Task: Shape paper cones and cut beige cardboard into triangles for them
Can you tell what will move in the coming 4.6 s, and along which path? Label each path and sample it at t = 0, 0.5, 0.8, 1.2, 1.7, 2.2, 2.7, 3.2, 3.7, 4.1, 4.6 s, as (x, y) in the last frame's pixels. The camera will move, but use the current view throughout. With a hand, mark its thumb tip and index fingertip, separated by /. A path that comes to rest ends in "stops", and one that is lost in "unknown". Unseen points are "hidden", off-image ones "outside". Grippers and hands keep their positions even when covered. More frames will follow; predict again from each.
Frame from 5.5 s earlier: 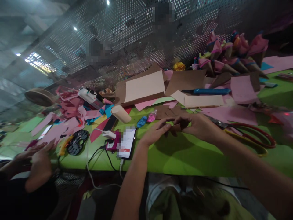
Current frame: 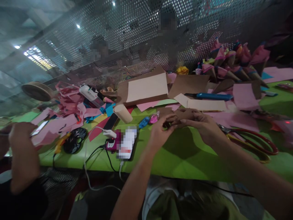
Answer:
brown paper cone: (178, 119) (178, 119) (177, 124) (179, 118) (173, 117) (174, 118) (173, 120) (172, 119) (172, 117) (171, 120) (170, 120)
left hand: (177, 126)/(177, 115) (174, 120)/(175, 120) (175, 122)/(176, 117) (180, 129)/(173, 126) (173, 121)/(168, 121) (175, 124)/(173, 115) (173, 124)/(171, 115) (169, 119)/(162, 113) (172, 121)/(169, 120) (174, 122)/(174, 120) (175, 121)/(172, 120)
right hand: (180, 119)/(181, 121) (181, 117)/(180, 124) (178, 120)/(178, 130) (177, 121)/(177, 118) (177, 122)/(176, 115) (176, 123)/(176, 117) (176, 125)/(176, 118) (177, 122)/(178, 116) (176, 122)/(177, 118) (175, 123)/(176, 120) (175, 124)/(176, 121)

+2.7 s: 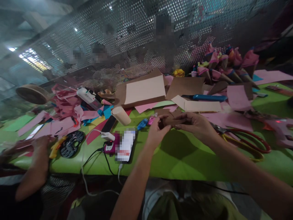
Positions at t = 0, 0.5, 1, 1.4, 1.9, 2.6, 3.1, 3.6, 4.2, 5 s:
brown paper cone: (171, 121) (171, 121) (170, 119) (169, 121) (168, 121) (167, 117) (162, 119) (161, 119) (162, 122) (164, 121)
pink hot glue gun: (281, 129) (281, 129) (281, 129) (281, 129) (281, 129) (281, 129) (279, 126) outside (215, 136) (186, 133)
left hand: (171, 126)/(169, 117) (167, 121)/(160, 115) (170, 122)/(168, 121) (172, 123)/(172, 122) (173, 123)/(170, 121) (167, 120)/(164, 118) (167, 119)/(164, 119) (166, 120)/(164, 121) (163, 120)/(162, 124) (164, 120)/(164, 125)
right hand: (174, 126)/(174, 120) (175, 124)/(176, 118) (174, 124)/(175, 119) (173, 125)/(174, 121) (173, 125)/(174, 122) (177, 122)/(177, 117) (266, 125)/(284, 132) (284, 129)/outside (212, 130)/(213, 134) (188, 136)/(192, 139)

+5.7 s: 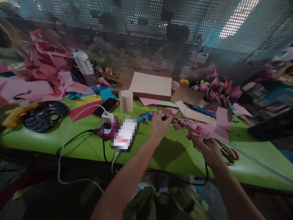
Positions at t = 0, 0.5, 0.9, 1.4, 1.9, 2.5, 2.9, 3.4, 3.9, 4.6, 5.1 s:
brown paper cone: (170, 118) (170, 118) (170, 118) (170, 117) (169, 117) (169, 117) (168, 115) (171, 115) (176, 116) (178, 119) (178, 120)
pink hot glue gun: (200, 131) (202, 131) (198, 131) (205, 132) (209, 133) (217, 133) (249, 126) (242, 135) (246, 137) (254, 140) (254, 140)
left hand: (171, 117)/(172, 122) (171, 117)/(170, 121) (171, 118)/(172, 121) (170, 116)/(170, 120) (169, 115)/(169, 119) (170, 116)/(170, 119) (170, 114)/(170, 115) (175, 116)/(172, 116) (178, 118)/(176, 116) (178, 122)/(178, 121) (177, 123)/(177, 123)
right hand: (190, 135)/(188, 138) (193, 136)/(192, 139) (188, 134)/(189, 139) (195, 136)/(194, 143) (197, 136)/(197, 143) (205, 134)/(200, 140) (241, 122)/(240, 132) (234, 131)/(235, 142) (227, 121)/(220, 126) (183, 122)/(181, 122) (182, 124)/(181, 125)

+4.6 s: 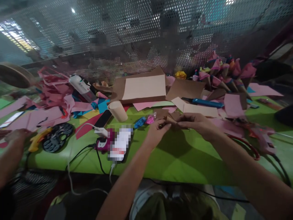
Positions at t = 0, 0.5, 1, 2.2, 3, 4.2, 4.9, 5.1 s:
left hand: (172, 124)/(173, 123) (172, 125)/(172, 125) (171, 125)/(171, 125) (176, 126)/(172, 129) (171, 122)/(166, 125) (170, 122)/(169, 126) (169, 121)/(168, 126) (169, 120)/(167, 127)
right hand: (175, 124)/(176, 124) (175, 127)/(176, 128) (174, 128)/(176, 129) stops

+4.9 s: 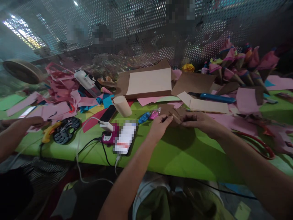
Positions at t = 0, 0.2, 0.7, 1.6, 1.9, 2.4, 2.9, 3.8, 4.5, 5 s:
left hand: (174, 116)/(173, 122) (174, 115)/(171, 122) (171, 115)/(170, 120) (176, 117)/(175, 122) (173, 115)/(172, 120) (176, 118)/(175, 121) (174, 117)/(173, 121) (170, 114)/(170, 118) (175, 116)/(177, 115) (184, 122)/(177, 109)
right hand: (178, 125)/(181, 126) (178, 125)/(182, 126) (179, 124)/(182, 126) (178, 125)/(181, 127) (179, 123)/(183, 124) (178, 122)/(183, 125) (179, 121)/(184, 124) (181, 121)/(185, 123) (178, 122)/(175, 111) (179, 118)/(181, 111)

